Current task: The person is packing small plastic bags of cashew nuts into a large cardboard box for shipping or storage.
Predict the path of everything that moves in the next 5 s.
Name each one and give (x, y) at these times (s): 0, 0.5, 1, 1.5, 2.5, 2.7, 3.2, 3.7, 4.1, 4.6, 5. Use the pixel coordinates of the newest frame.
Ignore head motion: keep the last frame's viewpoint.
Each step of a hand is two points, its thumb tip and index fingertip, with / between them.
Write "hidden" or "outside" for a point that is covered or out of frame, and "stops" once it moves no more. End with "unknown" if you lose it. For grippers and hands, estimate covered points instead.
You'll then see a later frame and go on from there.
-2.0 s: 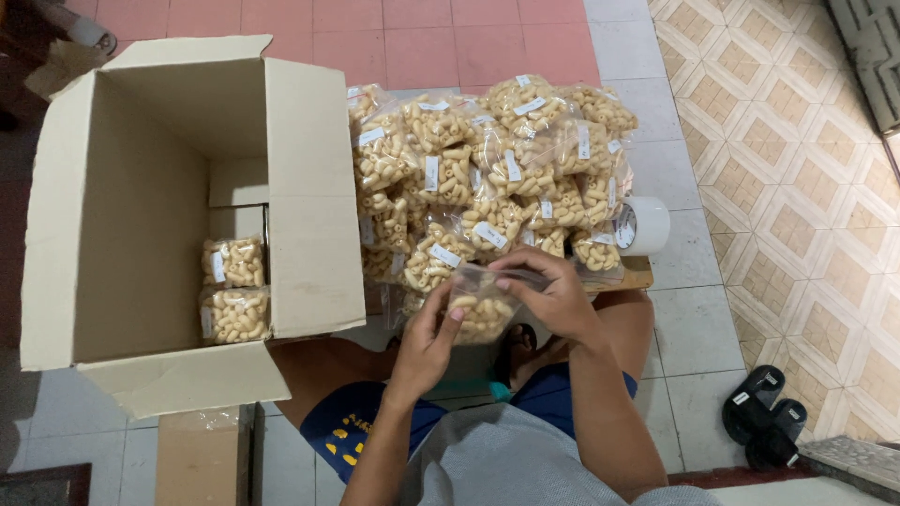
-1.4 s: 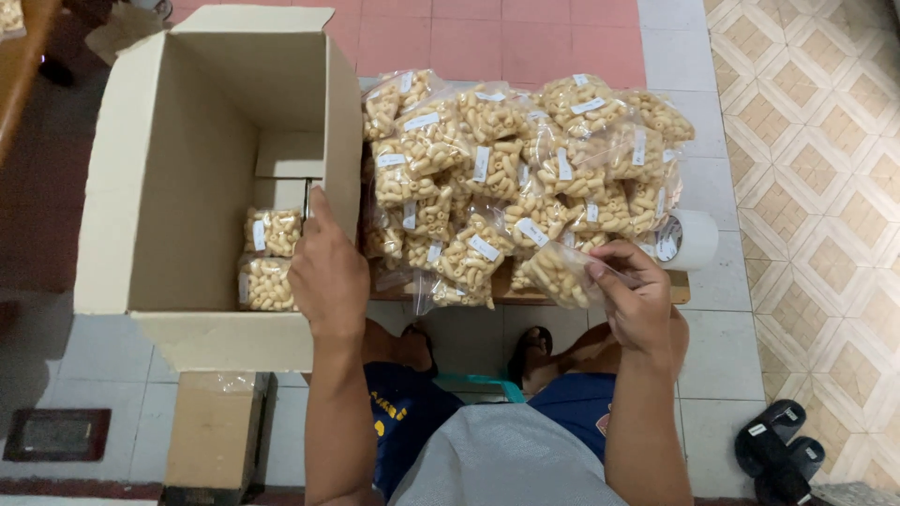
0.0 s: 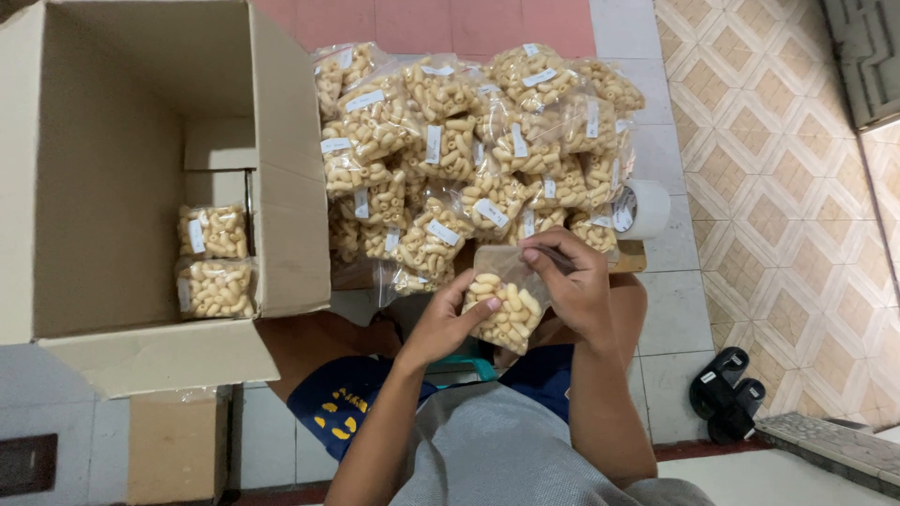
clear zip bag of cashews with white label: (505, 304) (455, 341) (407, 337) (423, 332) (438, 269) (432, 273) (437, 276) (443, 276) (448, 276) (405, 274) (368, 294)
clear zip bag of cashews with red seal and white label: (432, 242) (432, 242) (428, 238) (535, 230) (517, 280) (517, 279) (525, 276) (526, 278) (523, 281) (525, 255) (438, 206)
left hand: (501, 303)/(506, 277) (449, 354)/(451, 329) (402, 350)/(404, 325) (413, 337)/(416, 322) (431, 270)/(430, 246) (429, 273)/(430, 254) (431, 278)/(432, 257) (441, 275)/(440, 252) (448, 273)/(445, 253) (405, 277)/(399, 257) (366, 301)/(360, 279)
right hand: (528, 247)/(524, 245) (512, 251)/(515, 244) (431, 266)/(435, 233) (579, 267)/(553, 224) (525, 240)/(536, 228) (528, 241)/(542, 228) (539, 239)/(553, 225) (537, 238)/(549, 225) (534, 241)/(546, 228) (547, 219)/(560, 210) (455, 179)/(467, 168)

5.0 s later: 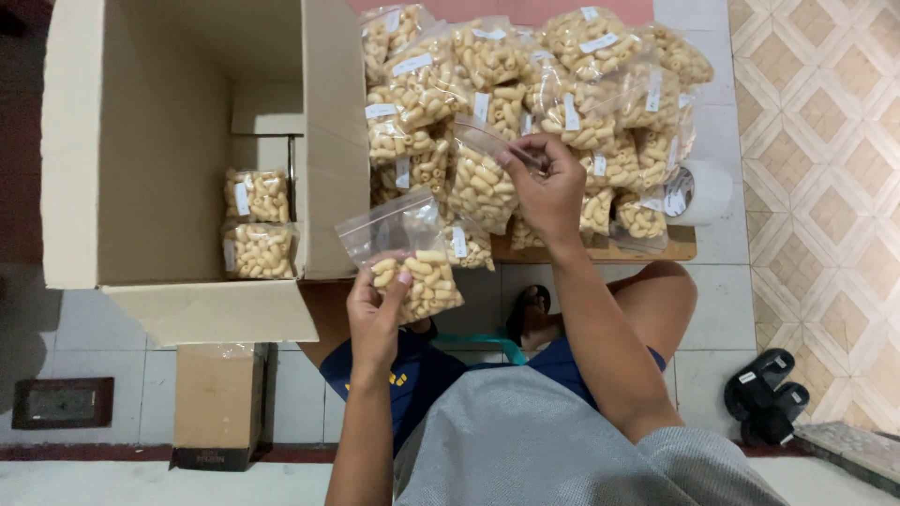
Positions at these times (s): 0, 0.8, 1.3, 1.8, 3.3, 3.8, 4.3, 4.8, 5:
clear zip bag of cashews with white label: (408, 267) (464, 286) (468, 276) (478, 271) (563, 257) (486, 272) (139, 104) (267, 144) (274, 155)
left hand: (406, 274)/(401, 252) (467, 291)/(465, 270) (471, 280)/(468, 258) (475, 274)/(473, 248) (502, 267)/(495, 234) (486, 301)/(478, 258) (182, 221)/(78, 177) (155, 220)/(96, 181) (137, 214)/(101, 179)
right hand: (503, 152)/(516, 142) (500, 166)/(508, 154) (514, 178)/(529, 164) (557, 229)/(589, 205) (583, 271)/(587, 234) (498, 279)/(574, 184) (184, 116)/(161, 56) (259, 133)/(264, 121) (263, 149)/(251, 129)

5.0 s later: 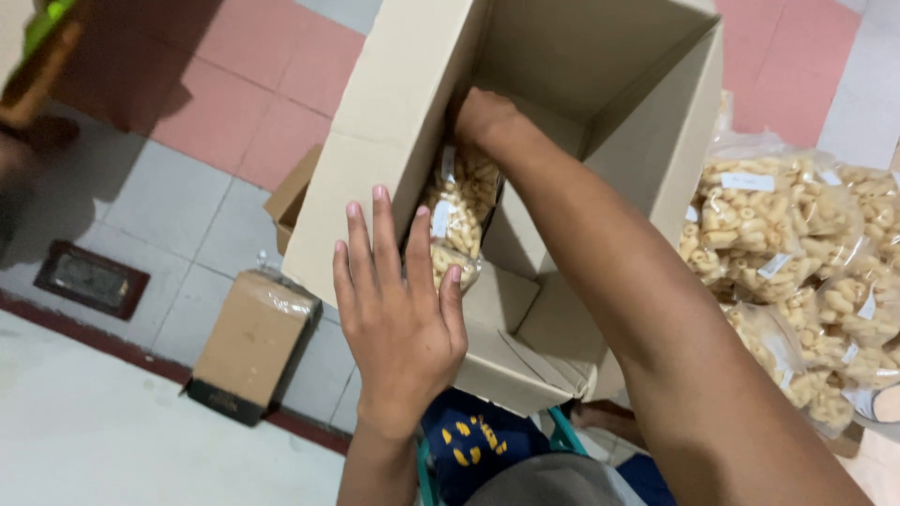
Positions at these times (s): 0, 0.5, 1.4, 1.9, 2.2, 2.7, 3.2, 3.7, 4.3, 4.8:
clear zip bag of cashews with red seal and white label: (761, 344) (764, 351) (769, 362) (776, 395) (737, 436) (724, 420) (748, 445) (772, 444) (752, 398) (799, 417)
left hand: (452, 267)/(424, 208) (472, 268)/(444, 218) (773, 361)/(741, 303) (753, 358)/(758, 361) (738, 388)/(729, 385) (703, 399)/(714, 385) (760, 434)/(766, 416) (770, 441)/(769, 401) (749, 389)/(738, 348) (733, 371)/(734, 363)
right hand: (465, 162)/(457, 134) (484, 169)/(499, 115) (805, 437)/(814, 427) (817, 444)/(842, 421) (781, 418)/(777, 407) (778, 416)/(796, 391) (768, 416)/(767, 400) (835, 431)/(814, 409) (727, 434)/(779, 388) (761, 452)/(825, 393)

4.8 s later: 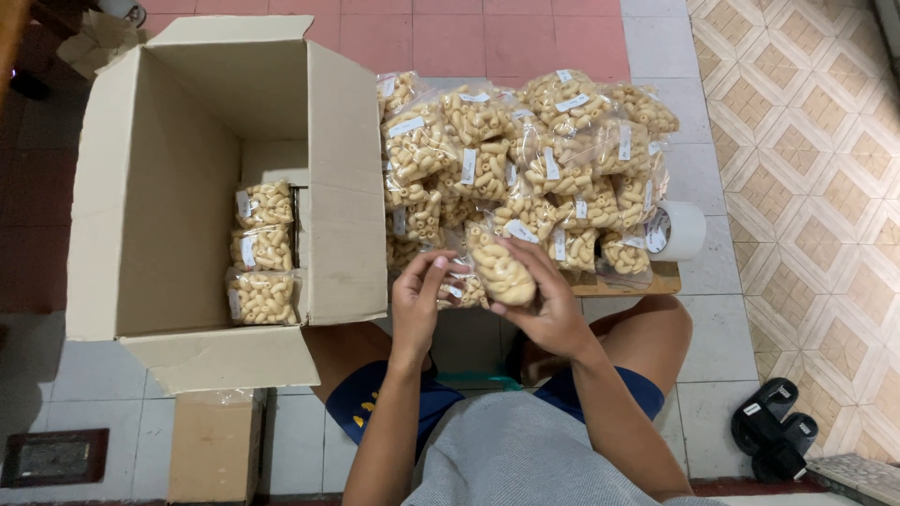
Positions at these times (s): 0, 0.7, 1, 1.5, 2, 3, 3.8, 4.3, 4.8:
clear zip bag of cashews with red seal and white label: (501, 270) (468, 273) (445, 278) (391, 236) (275, 228) (500, 289) (558, 268) (570, 303) (581, 313)
left hand: (441, 259)/(456, 253) (469, 299)/(453, 258) (442, 298)/(422, 261) (365, 303)/(325, 262) (297, 293)/(267, 248) (466, 313)/(460, 251) (530, 274)/(533, 225) (532, 284)/(539, 278) (537, 293)/(543, 296)
right hand: (491, 309)/(502, 243) (498, 281)/(532, 200) (467, 302)/(474, 240) (435, 246)/(442, 179) (345, 228)/(341, 183) (532, 289)/(531, 266) (574, 254)/(575, 207) (571, 297)/(571, 270) (575, 308)/(593, 257)

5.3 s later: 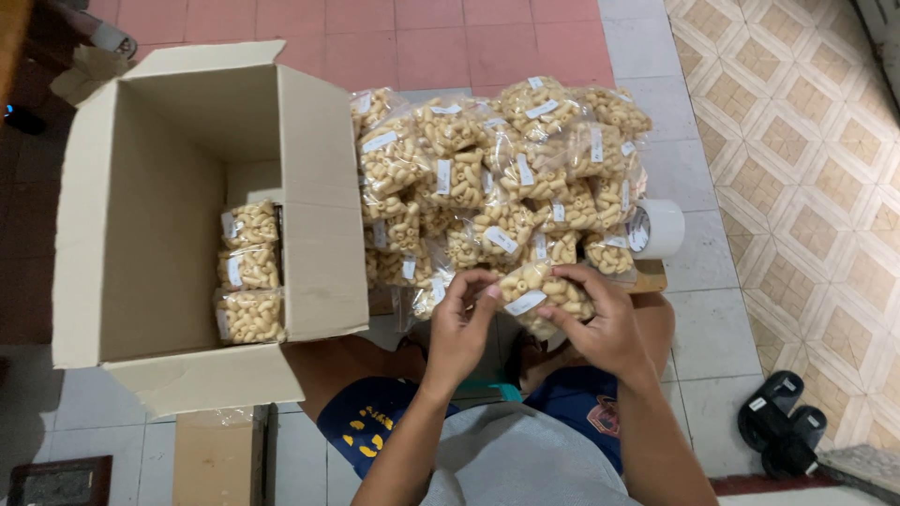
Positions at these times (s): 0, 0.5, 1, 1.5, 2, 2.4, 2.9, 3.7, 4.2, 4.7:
clear zip bag of cashews with red seal and white label: (543, 297) (372, 202) (232, 166) (244, 179) (249, 181) (245, 184) (249, 177) stops
small labelled bag of cashews: (249, 267) (249, 267) (249, 267) (249, 267) (249, 267) (249, 267) (243, 274) (226, 272) (214, 272) (242, 271)
left hand: (494, 289)/(495, 277) (244, 268)/(203, 250) (210, 293)/(195, 263) (189, 300)/(188, 273) (185, 306)/(169, 282) (169, 328)/(119, 287) (149, 352)/(93, 328) (145, 355)/(97, 319) (142, 356)/(94, 318) (145, 354)/(102, 316)
right hand: (541, 309)/(554, 268) (384, 211)/(374, 183) (218, 151)/(216, 144) (240, 160)/(243, 160) (262, 189)/(269, 178) (248, 199)/(247, 167) (241, 282)/(244, 265) (257, 302)/(259, 293) (254, 285)/(254, 284) (254, 281)/(252, 265)

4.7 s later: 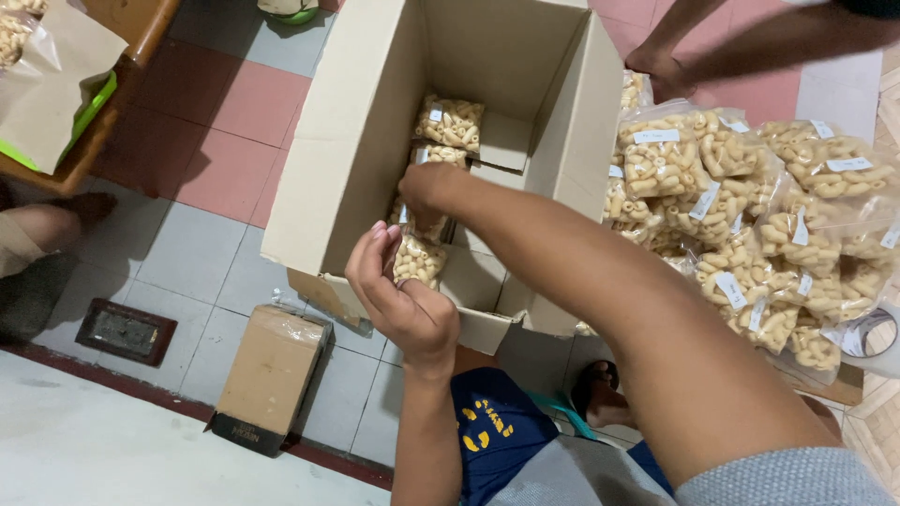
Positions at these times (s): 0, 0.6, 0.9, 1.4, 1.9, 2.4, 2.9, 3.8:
left hand: (390, 285)/(380, 233) (387, 283)/(379, 233) (394, 281)/(386, 232) (391, 282)/(384, 231) (388, 282)/(382, 235) (398, 280)/(402, 237) (438, 273)/(465, 240) (612, 241)/(627, 207)
right hand: (424, 229)/(424, 211) (427, 221)/(432, 208) (427, 231)/(422, 209) (433, 168)/(433, 166) (424, 229)/(422, 208) (410, 213)/(416, 213) (407, 208)/(427, 180) (762, 317)/(764, 295)

